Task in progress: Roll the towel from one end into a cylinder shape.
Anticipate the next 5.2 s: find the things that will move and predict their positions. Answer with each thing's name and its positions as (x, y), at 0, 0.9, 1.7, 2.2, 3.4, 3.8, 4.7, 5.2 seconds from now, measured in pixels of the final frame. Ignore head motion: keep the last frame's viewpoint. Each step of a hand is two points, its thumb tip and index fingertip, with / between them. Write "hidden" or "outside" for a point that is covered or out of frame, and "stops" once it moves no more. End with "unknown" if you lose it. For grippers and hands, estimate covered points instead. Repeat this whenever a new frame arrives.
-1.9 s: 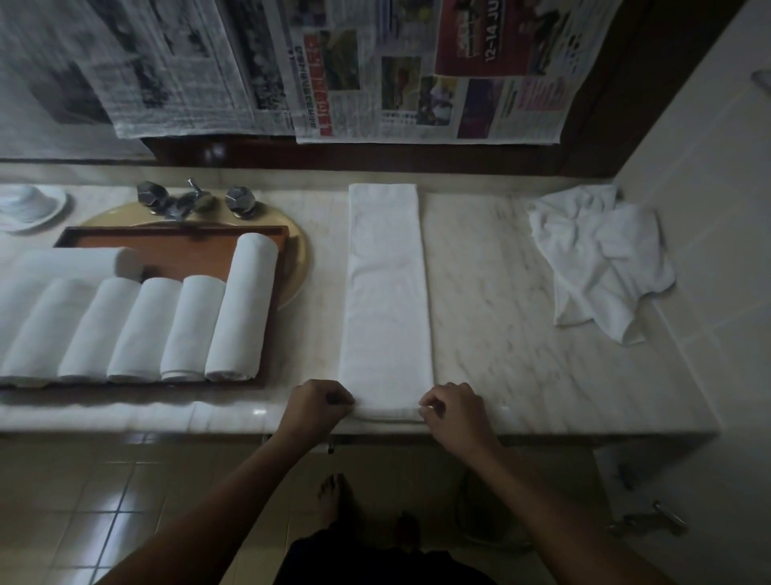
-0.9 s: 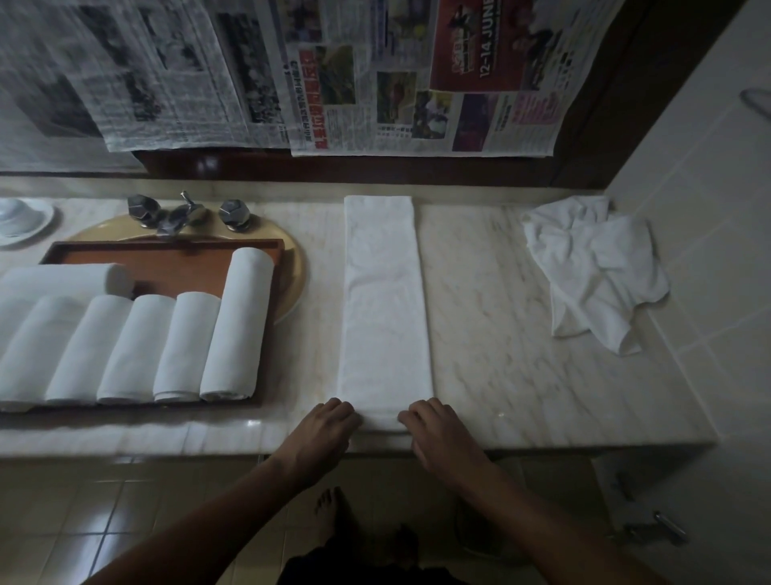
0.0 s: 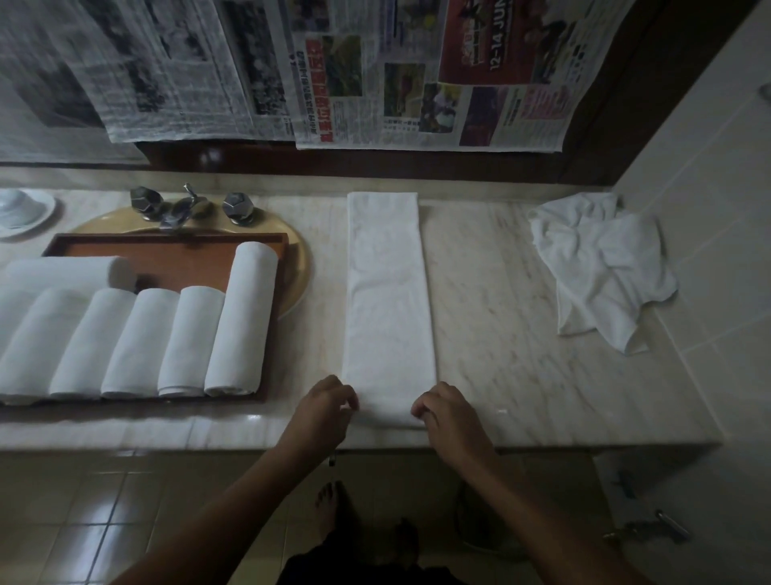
left hand: (343, 413)/(352, 413) (346, 413)/(348, 406) (339, 430)/(355, 406) (351, 426)/(361, 413) (348, 419)/(363, 387) (347, 416)/(350, 403) (372, 426)/(379, 381) (354, 412)/(367, 377)
right hand: (427, 414)/(416, 415) (434, 409)/(426, 397) (423, 422)/(407, 403) (429, 420)/(419, 408) (438, 410)/(416, 381) (432, 414)/(427, 392) (417, 419)/(404, 376) (433, 411)/(407, 376)

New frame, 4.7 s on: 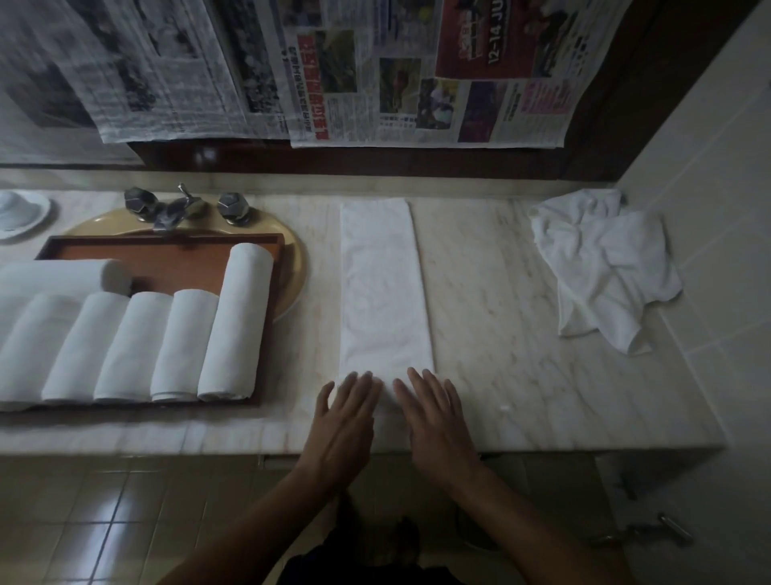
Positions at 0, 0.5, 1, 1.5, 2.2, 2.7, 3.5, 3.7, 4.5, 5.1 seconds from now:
white hand towel: (384, 311) (383, 322) (382, 333) (382, 320) (379, 354) (379, 343) (386, 358) (387, 365) (388, 347) (387, 356)
left hand: (368, 430)/(375, 384) (350, 417)/(363, 381) (348, 412)/(346, 398) (376, 424)/(378, 376) (354, 441)/(353, 413) (355, 409)/(349, 392) (353, 433)/(362, 393) (355, 441)/(358, 403) (362, 395)/(350, 365) (362, 409)/(370, 366)
right hand: (414, 423)/(401, 380) (431, 415)/(404, 380) (421, 405)/(419, 390) (409, 416)/(401, 378) (406, 435)/(401, 406) (400, 437)/(390, 401) (404, 439)/(404, 395) (400, 441)/(406, 403) (415, 430)/(394, 380) (398, 410)/(401, 366)

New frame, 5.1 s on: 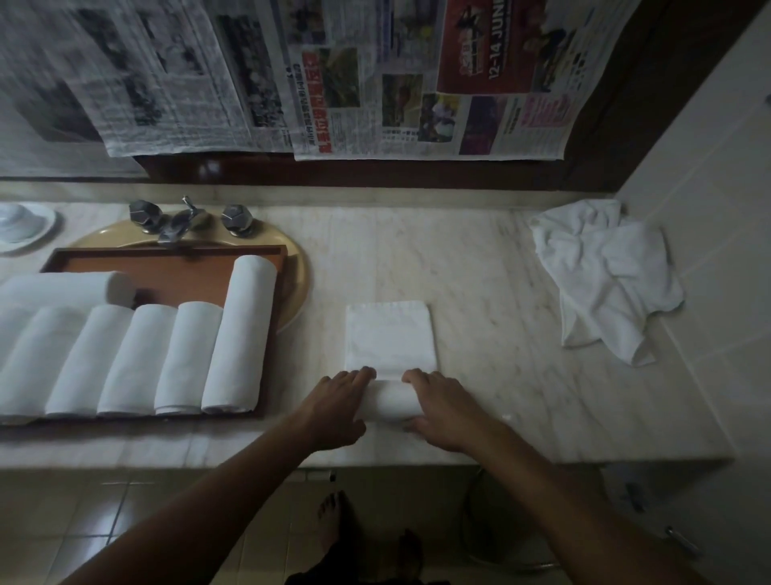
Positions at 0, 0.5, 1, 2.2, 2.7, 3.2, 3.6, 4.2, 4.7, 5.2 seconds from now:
white hand towel: (390, 368) (388, 391) (388, 386) (392, 397) (399, 418) (389, 409) (393, 426) (392, 418) (391, 404) (408, 427)
left hand: (366, 422)/(373, 378) (367, 436)/(365, 403) (372, 422)/(367, 393) (386, 450)/(382, 402) (363, 469)/(382, 404) (368, 453)/(380, 399) (385, 460)/(384, 409) (391, 419)/(367, 384) (371, 391)/(362, 397) (399, 415)/(380, 401)
right hand: (402, 423)/(405, 378) (404, 427)/(406, 391) (405, 433)/(393, 394) (399, 428)/(392, 391) (354, 377)/(358, 360) (391, 384)/(396, 373) (418, 462)/(408, 410) (410, 448)/(400, 396) (413, 436)/(407, 380) (409, 461)/(424, 388)

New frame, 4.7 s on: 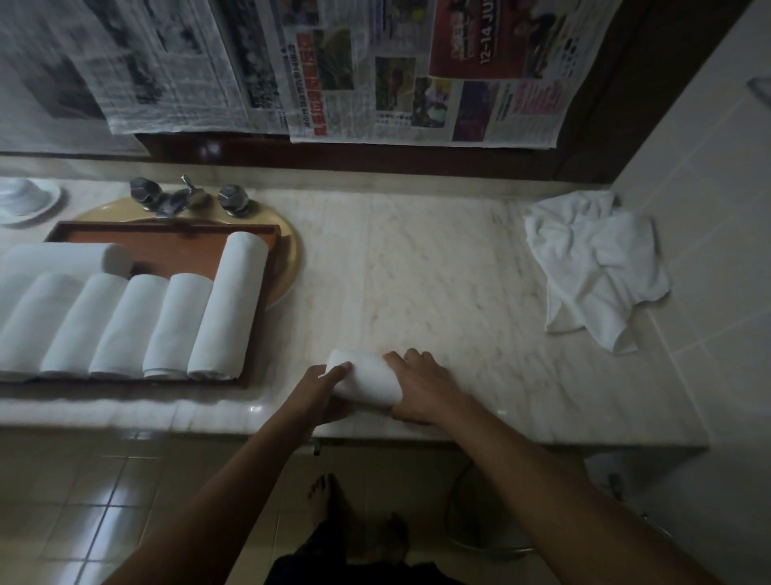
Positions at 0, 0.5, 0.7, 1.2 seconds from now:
white hand towel: (371, 379) (383, 398) (382, 390) (295, 362)
left hand: (351, 364)/(344, 371) (374, 384)/(358, 373) (359, 381)/(341, 370) (251, 364)/(249, 330)
right hand: (391, 411)/(389, 357) (383, 430)/(403, 363) (402, 397)/(428, 362) (330, 379)/(327, 338)

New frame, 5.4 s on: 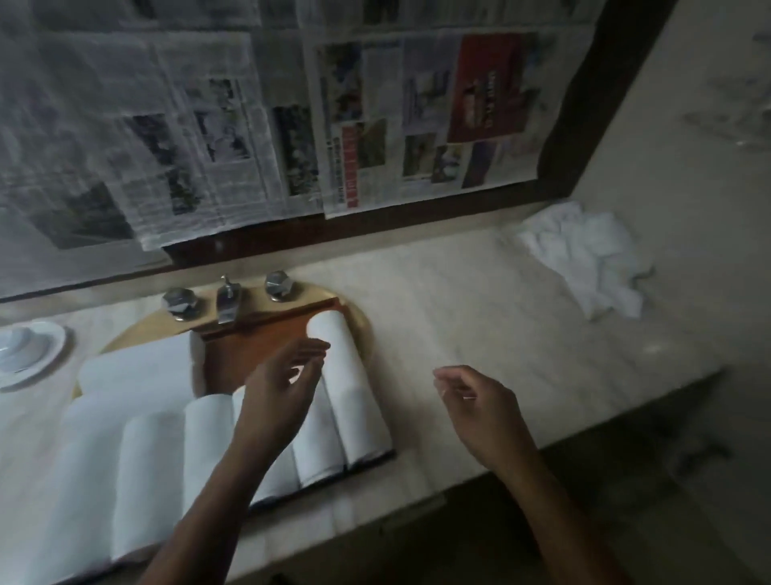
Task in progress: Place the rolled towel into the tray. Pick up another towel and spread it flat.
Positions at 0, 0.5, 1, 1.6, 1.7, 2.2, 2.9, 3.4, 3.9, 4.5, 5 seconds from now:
white hand towel with label: (593, 261) (593, 261) (593, 261) (597, 266) (599, 263) (645, 227) (621, 352) (605, 415) (574, 418) (569, 414) (570, 412)
crumpled white towel: (557, 224) (557, 224) (557, 224) (557, 224) (557, 224) (557, 224) (557, 224) (557, 224) (557, 224) (557, 224) (556, 261)
left hand: (318, 358)/(328, 349) (548, 353)/(568, 349) (601, 277)/(616, 273) (591, 255)/(601, 250) (582, 265)/(592, 260) (593, 214)/(578, 244) (632, 299)/(656, 299) (598, 388)/(578, 352) (600, 388)/(584, 368) (564, 352)/(560, 360) (556, 345)/(567, 349)
right hand: (441, 384)/(432, 373) (642, 380)/(631, 371) (687, 285)/(677, 280) (617, 265)/(633, 240) (621, 251)/(638, 229) (669, 203)/(658, 204) (638, 362)/(650, 283) (641, 354)/(643, 343) (630, 361)/(640, 347) (601, 346)/(602, 356) (575, 341)/(566, 326)

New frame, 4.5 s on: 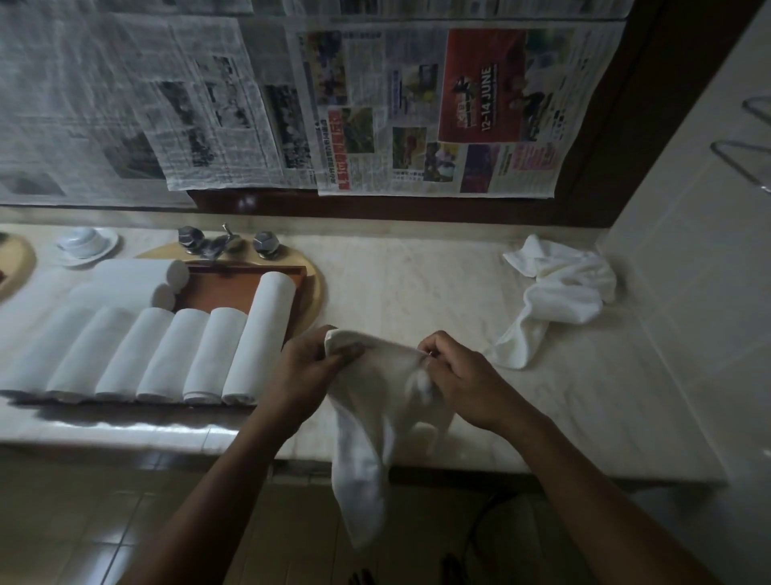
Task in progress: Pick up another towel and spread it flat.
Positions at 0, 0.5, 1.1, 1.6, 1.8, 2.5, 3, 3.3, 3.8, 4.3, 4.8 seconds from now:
white hand towel with label: (378, 413) (394, 415) (400, 427) (402, 477) (408, 454) (420, 340) (417, 319) (417, 315) (416, 315) (417, 345) (418, 349)
crumpled white towel: (558, 291) (557, 293) (575, 295) stops
left hand: (360, 343)/(362, 351) (377, 340)/(397, 350) (371, 353)/(379, 372) (309, 440)/(312, 450) (322, 407)/(324, 416) (355, 223)/(352, 231) (361, 240)/(353, 237) (405, 267)/(400, 252) (403, 293)/(396, 272) (405, 350)/(402, 327) (352, 412)/(345, 382)
right hand: (422, 355)/(421, 366) (504, 372)/(509, 356) (442, 430)/(451, 427) (471, 480)/(491, 480) (495, 430)/(499, 425) (493, 234)/(500, 250) (471, 246)/(479, 246) (424, 269)/(430, 254) (427, 296)/(430, 278) (433, 342)/(432, 324) (467, 408)/(474, 381)

